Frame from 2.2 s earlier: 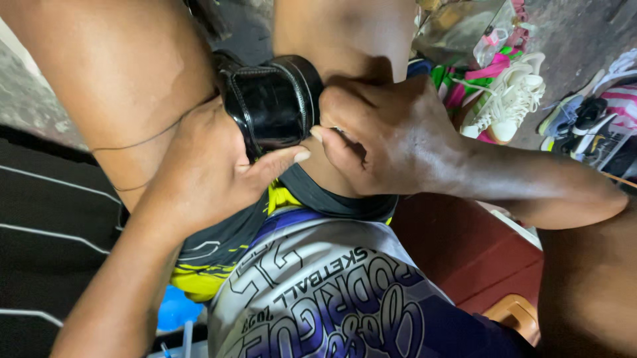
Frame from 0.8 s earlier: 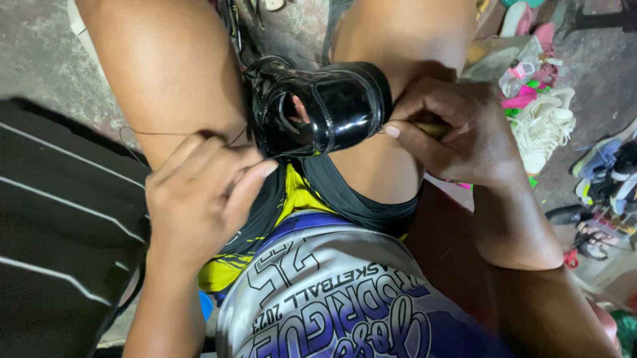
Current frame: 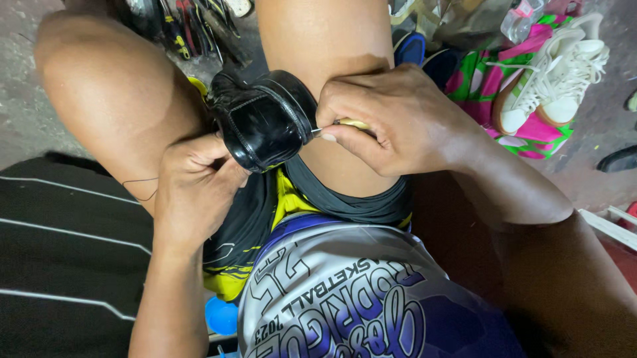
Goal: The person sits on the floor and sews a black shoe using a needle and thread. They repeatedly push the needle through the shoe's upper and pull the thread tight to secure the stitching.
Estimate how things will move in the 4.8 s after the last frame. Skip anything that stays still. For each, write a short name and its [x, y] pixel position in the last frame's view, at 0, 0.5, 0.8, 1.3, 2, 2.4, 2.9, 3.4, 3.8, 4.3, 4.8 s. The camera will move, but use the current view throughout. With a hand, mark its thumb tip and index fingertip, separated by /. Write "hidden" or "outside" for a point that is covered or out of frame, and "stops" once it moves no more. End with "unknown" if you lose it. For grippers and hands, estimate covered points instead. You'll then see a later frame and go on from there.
glossy black leather shoe: [261, 119] [258, 122] [262, 126] [262, 116] [260, 116] [242, 132] [229, 121] stops
sewing awl with yellowish handle: [350, 124] [316, 134] [317, 135] [332, 118] [356, 101] [393, 108] [372, 125] [373, 133] [369, 121] [363, 131] [355, 145]
black sewing thread: [137, 182] [138, 174] [136, 171] [139, 172] [136, 176] [325, 123] [326, 122] [310, 151] [316, 169] [322, 162] [302, 144]
left hand: [254, 151]/[259, 159] [261, 153]/[263, 153] [258, 158]/[263, 157] [257, 150]/[260, 159] [250, 148]/[254, 154] [188, 158]/[184, 152] [302, 141]/[293, 139] [280, 175]/[256, 115] [331, 183]/[266, 102] [312, 194]/[243, 99] [173, 174]/[171, 149]
right hand: [329, 136]/[331, 125] [321, 134]/[328, 125] [316, 148]/[335, 126] [312, 143]/[359, 108] [319, 140]/[381, 107] [352, 127]/[404, 103] [329, 157]/[346, 124] [335, 153]/[346, 144] [347, 109]/[344, 104] outside [352, 153]/[332, 107]

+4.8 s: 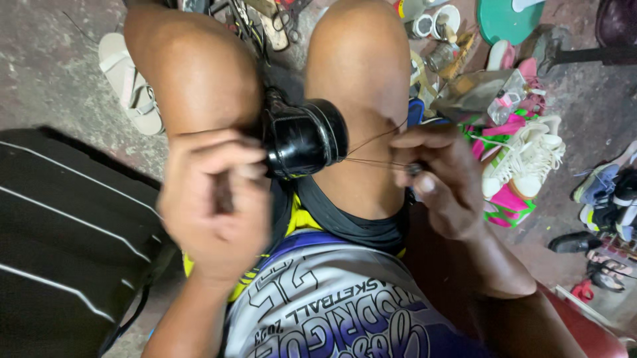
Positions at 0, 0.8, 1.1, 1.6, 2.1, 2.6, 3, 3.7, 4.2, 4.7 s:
glossy black leather shoe: [302, 135] [321, 131] [333, 133] [338, 131] [332, 135] [312, 135] [317, 135] [309, 145] [308, 133] [301, 142]
sewing awl with yellowish handle: [413, 169] [431, 158] [437, 155] [427, 150] [403, 155] [407, 166] [454, 142] [408, 142] [430, 124] [440, 131]
black sewing thread: [370, 161] [264, 157] [213, 146] [298, 151] [376, 155] [377, 159] [397, 145] [367, 148] [374, 138] [381, 122]
left hand: [245, 168]/[256, 145] [262, 141]/[217, 188] [140, 139]/[128, 194] [296, 168]/[306, 154] [317, 143]/[315, 142] [310, 150]/[297, 157] [310, 164]/[322, 145] [315, 161]/[310, 165] [289, 175]/[315, 142] [289, 124]/[303, 140]
right hand: [408, 176]/[398, 136] [367, 167]/[383, 113] [382, 167]/[405, 110] [379, 166]/[396, 107] [362, 178]/[385, 101] [369, 175]/[385, 146] [436, 146]/[434, 152] [382, 134]/[394, 148] [416, 119]/[412, 141] [451, 148]/[443, 131]

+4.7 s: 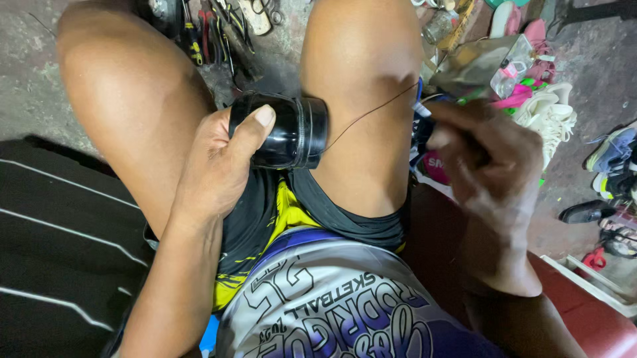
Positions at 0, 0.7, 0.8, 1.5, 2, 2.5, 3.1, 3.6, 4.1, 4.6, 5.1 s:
glossy black leather shoe: [281, 131] [278, 127] [279, 127] [278, 130] [278, 129] [278, 127] [277, 118] [304, 123] [318, 125] [312, 122] [296, 132]
sewing awl with yellowish handle: [430, 113] [333, 154] [334, 154] [336, 158] [332, 158] [325, 154] [360, 149] [417, 149] [421, 150] [422, 146] [390, 151]
black sewing thread: [366, 112] [366, 112] [366, 112] [366, 112] [366, 112] [366, 112] [366, 112] [144, 134] [254, 117] [339, 104] [408, 93]
left hand: [263, 113]/[281, 130] [276, 126]/[292, 135] [278, 127]/[291, 137] [314, 179]/[302, 152] [306, 178]/[294, 153] [308, 173]/[296, 145] [308, 165]/[296, 144] [68, 145]/[92, 159] [320, 161]/[323, 153] [230, 143]/[250, 146] [286, 161]/[283, 169]
right hand: [442, 132]/[433, 113] [360, 164]/[333, 141] [363, 162]/[334, 141] [369, 164]/[343, 151] [355, 162]/[334, 148] [332, 155]/[344, 155] [335, 147]/[345, 146] [386, 148]/[395, 143] [394, 150]/[407, 146] [392, 147]/[400, 144] [367, 151]/[371, 151]

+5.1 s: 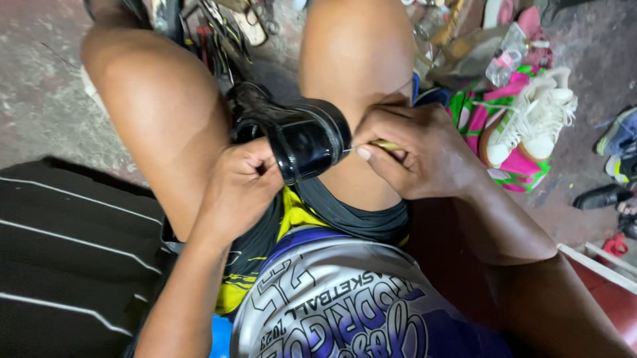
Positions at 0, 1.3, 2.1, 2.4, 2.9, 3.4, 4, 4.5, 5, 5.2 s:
glossy black leather shoe: [294, 134] [288, 137] [260, 131] [260, 131] [260, 131] [260, 131] [260, 131] [260, 131] [332, 139] [314, 141]
sewing awl with yellowish handle: [384, 146] [344, 144] [392, 140] [388, 140] [383, 149] [318, 171] [358, 159] [395, 147] [400, 142] [405, 153]
black sewing thread: [398, 89] [380, 85] [341, 151] [338, 144] [335, 157] [342, 197] [332, 193] [350, 143] [254, 142] [206, 141]
left hand: [286, 164]/[283, 172] [289, 169]/[292, 169] [236, 173]/[233, 159] [328, 172]/[325, 156] [272, 175]/[262, 121] [353, 207]/[291, 115] [355, 202]/[282, 100] [234, 161]/[239, 143] [310, 164]/[288, 167] [261, 159]/[220, 200]
right hand: [362, 148]/[365, 147] [348, 160]/[366, 134] [359, 160]/[403, 132] [352, 161]/[399, 134] [354, 164]/[369, 154] [333, 158]/[336, 149] [461, 117]/[455, 101] [374, 166]/[364, 119] [347, 197]/[373, 125] [345, 186]/[371, 123]

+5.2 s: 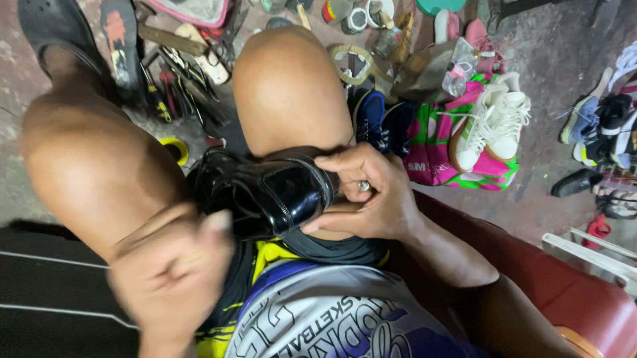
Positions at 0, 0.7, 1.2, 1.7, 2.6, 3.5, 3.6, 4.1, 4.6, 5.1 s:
glossy black leather shoe: [269, 193] [258, 192] [261, 185] [254, 187] [259, 190] [241, 197] [235, 194] [220, 186] stops
sewing awl with yellowish handle: [363, 186] [359, 180] [339, 197] [362, 195] hidden [331, 183] [331, 187] [336, 199] [286, 204] [286, 199]
black sewing thread: [149, 224] [89, 236] [117, 197] [320, 186] [316, 200] [312, 182] [311, 182] [305, 162] stops
left hand: [219, 218]/[180, 268] [277, 217]/[264, 195] [254, 206]/[241, 202] [246, 204]/[226, 212] [261, 217]/[262, 210] [222, 256]/[245, 209] [229, 247]/[248, 208] [225, 210]/[239, 203] [234, 210]/[247, 207] [261, 220]/[256, 212]
right hand: [312, 225]/[326, 163] [314, 216]/[329, 161] [292, 219]/[310, 158] [329, 226]/[322, 151] [337, 187]/[345, 202] [338, 166]/[329, 188] [343, 168]/[325, 185] [339, 196]/[325, 186] [308, 205]/[287, 194] [320, 205]/[294, 195]

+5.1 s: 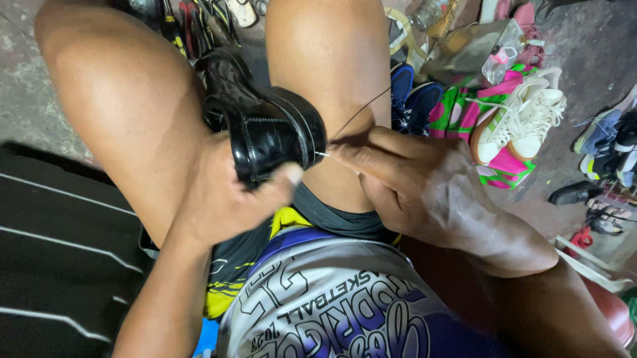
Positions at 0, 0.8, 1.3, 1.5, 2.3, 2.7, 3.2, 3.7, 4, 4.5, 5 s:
glossy black leather shoe: [265, 124] [263, 130] [262, 126] [259, 128] [259, 126] [349, 114] [307, 113] [296, 120] [289, 121] [284, 120] [285, 126]
sewing awl with yellowish handle: [329, 154] [325, 158] [318, 160] [313, 160] [364, 144] [471, 156] [429, 129] [419, 144] [408, 141] stops
black sewing thread: [360, 109] [360, 109] [360, 109] [360, 109] [261, 135] [186, 154] hidden hidden hidden hidden hidden
left hand: [298, 173]/[292, 164] [307, 184]/[289, 161] [305, 183]/[286, 164] [307, 184]/[284, 167] [284, 197]/[269, 160] [101, 154]/[86, 137] [313, 166]/[296, 161] [253, 163]/[259, 149] [298, 168]/[304, 156] [258, 165]/[273, 148] [220, 180]/[238, 171]
right hand: [365, 166]/[341, 151] [354, 159]/[333, 149] [340, 159]/[327, 156] [327, 159]/[333, 159] [331, 149]/[344, 148] [414, 152]/[418, 142] [399, 139]/[401, 128] [384, 147]/[393, 142] [373, 146]/[384, 144] [369, 143]/[380, 135] [370, 147]/[383, 137]

